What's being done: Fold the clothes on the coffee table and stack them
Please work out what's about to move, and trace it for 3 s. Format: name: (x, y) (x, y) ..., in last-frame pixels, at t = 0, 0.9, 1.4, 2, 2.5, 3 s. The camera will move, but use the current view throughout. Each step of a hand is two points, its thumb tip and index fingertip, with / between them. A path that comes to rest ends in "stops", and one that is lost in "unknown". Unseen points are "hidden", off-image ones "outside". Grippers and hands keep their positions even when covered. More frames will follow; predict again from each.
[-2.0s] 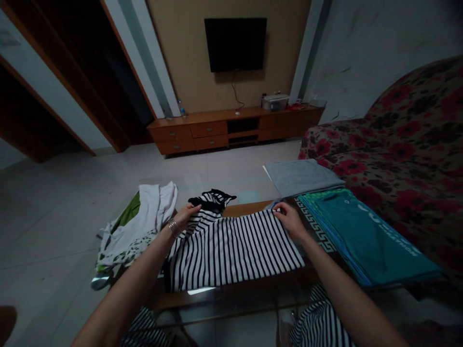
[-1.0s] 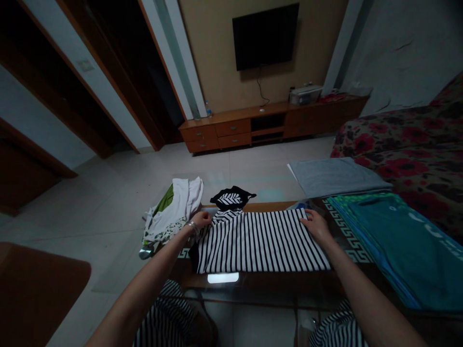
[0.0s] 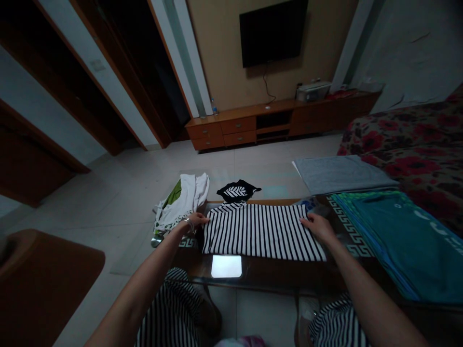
black and white striped shirt: (259, 230) (255, 231) (255, 235) (253, 237) (256, 246) (260, 253)
left hand: (211, 215)/(206, 221) (208, 229)/(205, 231) (204, 238)/(202, 236) (193, 240)/(195, 245) (197, 253)/(194, 251) (240, 225)/(251, 222)
right hand: (301, 218)/(304, 221) (313, 250)/(318, 249) (316, 265)/(318, 262) (326, 256)/(329, 265) (327, 274)/(333, 281) (311, 226)/(309, 218)

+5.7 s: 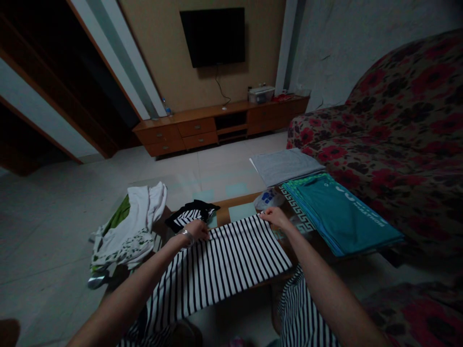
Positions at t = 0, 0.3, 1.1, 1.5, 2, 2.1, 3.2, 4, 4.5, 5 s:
black and white striped shirt: (216, 267) (222, 258) (220, 263) (209, 266) (208, 265) (204, 267) (193, 277) (192, 276) (194, 274) (203, 268)
left hand: (207, 237)/(205, 237) (213, 224)/(213, 225) (210, 278)/(209, 253) (204, 283)/(201, 258) (203, 282)/(199, 258) (203, 282)/(199, 258) (157, 265)/(157, 263) (152, 270)/(155, 267) (148, 265)/(154, 260) (188, 270)/(187, 249)
right hand: (261, 215)/(264, 218) (266, 209)/(266, 207) (251, 214)/(250, 208) (184, 227)/(180, 217) (194, 205)/(192, 202) (183, 216)/(181, 216) (169, 251)/(169, 250) (163, 250)/(167, 249) (165, 247)/(170, 245) unknown

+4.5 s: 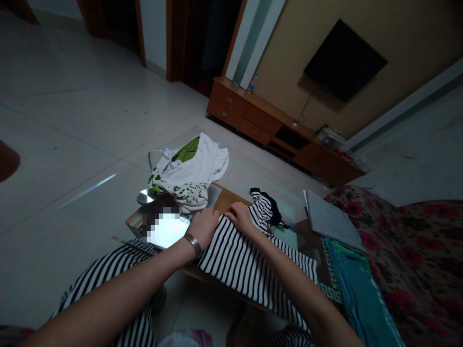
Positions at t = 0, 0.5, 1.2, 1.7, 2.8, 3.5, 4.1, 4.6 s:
black and white striped shirt: (255, 264) (259, 263) (262, 260) (262, 260) (261, 260) (254, 257) (253, 252) (253, 253)
left hand: (216, 223)/(218, 220) (240, 253)/(245, 232) stops

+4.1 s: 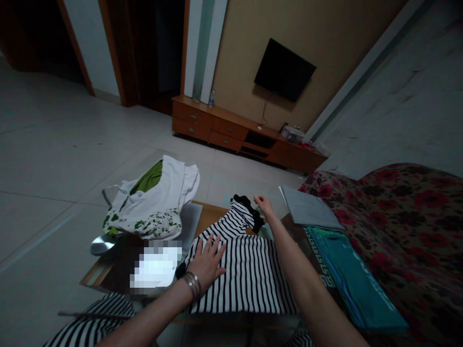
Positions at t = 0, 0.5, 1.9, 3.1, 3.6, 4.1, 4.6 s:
left hand: (223, 268)/(226, 245) (222, 268)/(227, 246) (228, 276)/(229, 250) (197, 241)/(197, 228) (197, 239)/(199, 236) (192, 239)/(197, 241) (191, 238)/(195, 239)
right hand: (254, 198)/(253, 202) (264, 209)/(263, 210) (234, 196)/(234, 195) (255, 325)/(250, 301) (249, 231)/(249, 244) (243, 238)/(237, 231) (255, 264)/(260, 245)

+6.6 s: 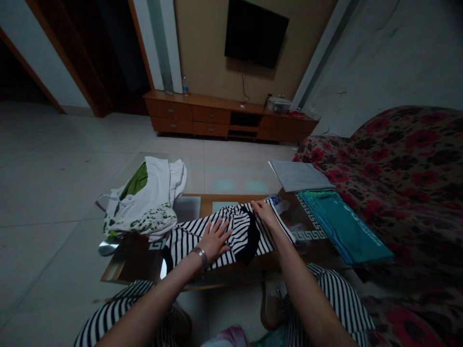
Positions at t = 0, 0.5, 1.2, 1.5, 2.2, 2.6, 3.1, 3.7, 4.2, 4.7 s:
left hand: (228, 247)/(232, 232) (234, 254)/(240, 253) (217, 226)/(218, 223) (224, 243)/(229, 235) (242, 258)/(240, 255) (240, 250)/(244, 246) (237, 242)/(238, 242) (246, 249)/(246, 246) (243, 258)/(251, 252) (249, 259)/(254, 251)
right hand: (250, 204)/(249, 208) (247, 221)/(248, 215) (249, 227)/(247, 240) (254, 213)/(246, 223) (247, 220)/(246, 213) (247, 219)/(246, 223) (246, 221)/(246, 222) (248, 219)/(247, 213) (240, 211)/(241, 209) (240, 211)/(236, 205)

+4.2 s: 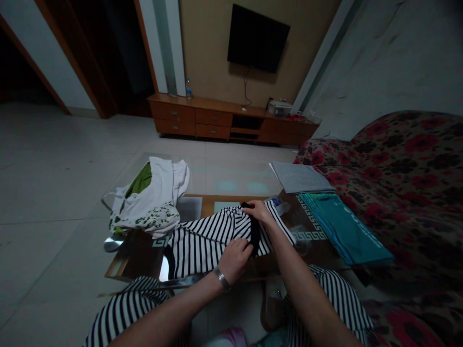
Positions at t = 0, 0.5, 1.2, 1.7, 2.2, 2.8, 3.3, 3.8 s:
black and white striped shirt: (230, 234) (230, 232) (233, 236) (237, 238) (242, 239) (231, 239) (206, 240) (204, 243)
left hand: (245, 255)/(252, 249) (250, 256)/(256, 248) (226, 230)/(237, 218) (256, 233)/(252, 219) (255, 233)/(253, 222) (240, 241)/(245, 228) (218, 266)/(225, 249) (229, 288)/(234, 281)
right hand: (242, 210)/(243, 208) (242, 209)/(238, 203) (281, 224)/(287, 225) (288, 232)/(286, 230) (293, 229)/(287, 227) (253, 223)/(245, 209) (189, 235)/(190, 213) (218, 224)/(211, 219)

